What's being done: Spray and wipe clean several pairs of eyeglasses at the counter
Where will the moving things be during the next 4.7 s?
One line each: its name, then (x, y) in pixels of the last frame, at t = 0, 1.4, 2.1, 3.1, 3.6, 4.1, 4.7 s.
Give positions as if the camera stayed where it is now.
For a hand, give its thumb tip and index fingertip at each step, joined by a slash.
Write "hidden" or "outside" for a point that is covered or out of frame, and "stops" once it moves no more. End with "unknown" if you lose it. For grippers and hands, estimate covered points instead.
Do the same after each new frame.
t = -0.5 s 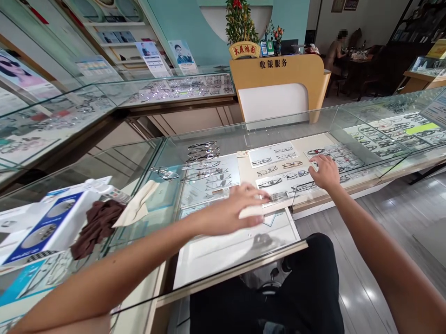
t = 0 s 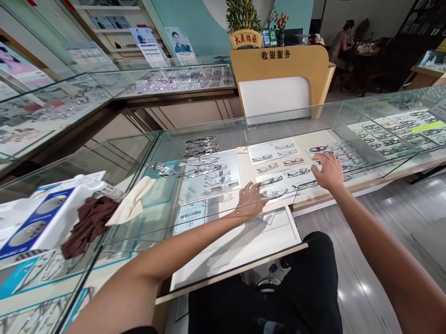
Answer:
thin-framed eyeglasses: (201, 170) (201, 170) (201, 170) (202, 168) (221, 220) (244, 220) (243, 207)
left hand: (267, 198)/(264, 189) (271, 158)/(272, 161) (258, 218)/(252, 224) (202, 171)/(201, 169) (214, 225)/(212, 224) (240, 225)/(239, 223) (239, 211)/(237, 213)

